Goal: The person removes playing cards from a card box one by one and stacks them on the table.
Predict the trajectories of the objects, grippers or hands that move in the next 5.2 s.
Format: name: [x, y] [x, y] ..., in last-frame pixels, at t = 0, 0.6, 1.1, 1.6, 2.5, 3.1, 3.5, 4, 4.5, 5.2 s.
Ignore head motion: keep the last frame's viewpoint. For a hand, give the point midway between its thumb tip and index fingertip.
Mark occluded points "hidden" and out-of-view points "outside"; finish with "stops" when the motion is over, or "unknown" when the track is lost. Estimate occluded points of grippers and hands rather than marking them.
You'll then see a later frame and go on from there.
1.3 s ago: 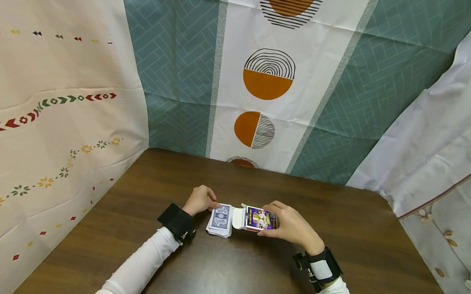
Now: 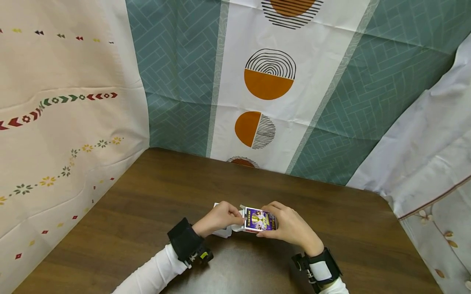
blue-backed playing card: hidden [240, 217] [235, 215] [227, 210] [216, 203] [217, 214] [218, 215] [219, 218] stops
left hand: [241, 224] [233, 223] [224, 217] [215, 206] [203, 194] [210, 202] [211, 203] [214, 204] [224, 206] [238, 226]

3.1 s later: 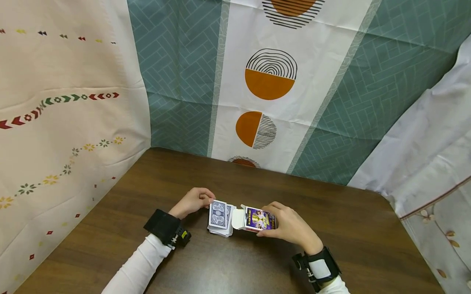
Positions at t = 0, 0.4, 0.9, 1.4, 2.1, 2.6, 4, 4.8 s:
blue-backed playing card: hidden hidden hidden hidden hidden hidden [225, 209] [212, 210]
left hand: [210, 201] [212, 203] [215, 204] [224, 206] [238, 225] [239, 223] [214, 204] [209, 196]

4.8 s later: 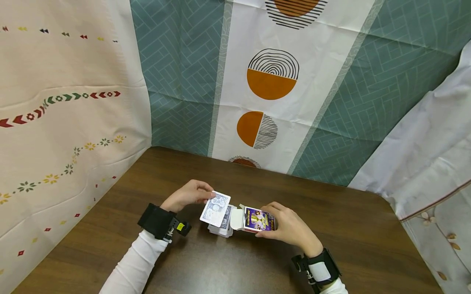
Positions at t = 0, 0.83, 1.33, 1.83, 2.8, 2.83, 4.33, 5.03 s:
blue-backed playing card: [216, 208] [220, 216] [221, 222] stops
blue-backed playing card: hidden hidden hidden hidden [241, 216] [240, 216] [229, 200] [220, 203]
left hand: [211, 196] [214, 208] [217, 204] [238, 222] [240, 219] [239, 219] [219, 192] [213, 196]

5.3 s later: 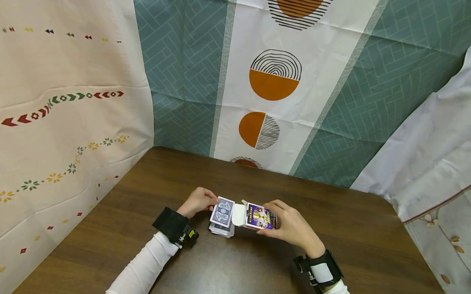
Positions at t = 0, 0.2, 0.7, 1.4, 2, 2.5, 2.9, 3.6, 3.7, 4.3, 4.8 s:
blue-backed playing card: [222, 212] [223, 215] [223, 218] hidden hidden [219, 225] [219, 225] [219, 225] hidden hidden hidden
blue-backed playing card: hidden hidden hidden hidden hidden [240, 215] [237, 211] [222, 209] [220, 210] [218, 218] [220, 219]
left hand: [216, 203] [216, 206] [215, 209] [242, 219] [242, 225] [238, 220] [230, 213] [215, 201] [216, 200] [216, 205] [214, 208]

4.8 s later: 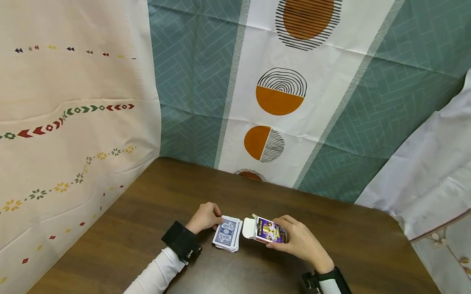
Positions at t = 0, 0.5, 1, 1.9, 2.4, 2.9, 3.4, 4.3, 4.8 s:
blue-backed playing card: hidden hidden hidden [247, 228] [246, 219] [243, 216] [233, 221] [225, 229] [225, 233]
left hand: [219, 220] [241, 226] [246, 237] [243, 229] [233, 222] [227, 213] [224, 208] [219, 217] [220, 217]

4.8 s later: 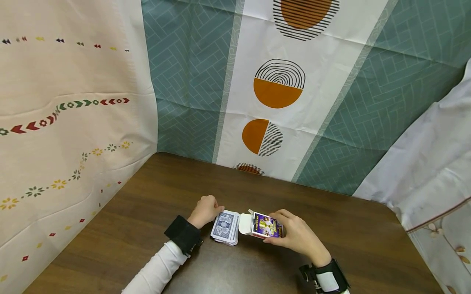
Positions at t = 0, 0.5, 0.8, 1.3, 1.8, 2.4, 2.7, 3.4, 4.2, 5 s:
blue-backed playing card: hidden hidden hidden hidden [244, 216] [240, 209] [239, 207] [227, 210] [221, 222] [221, 223]
left hand: [219, 211] [244, 225] [245, 229] [246, 230] [236, 217] [229, 206] [227, 201] [220, 198] [218, 210] [221, 205]

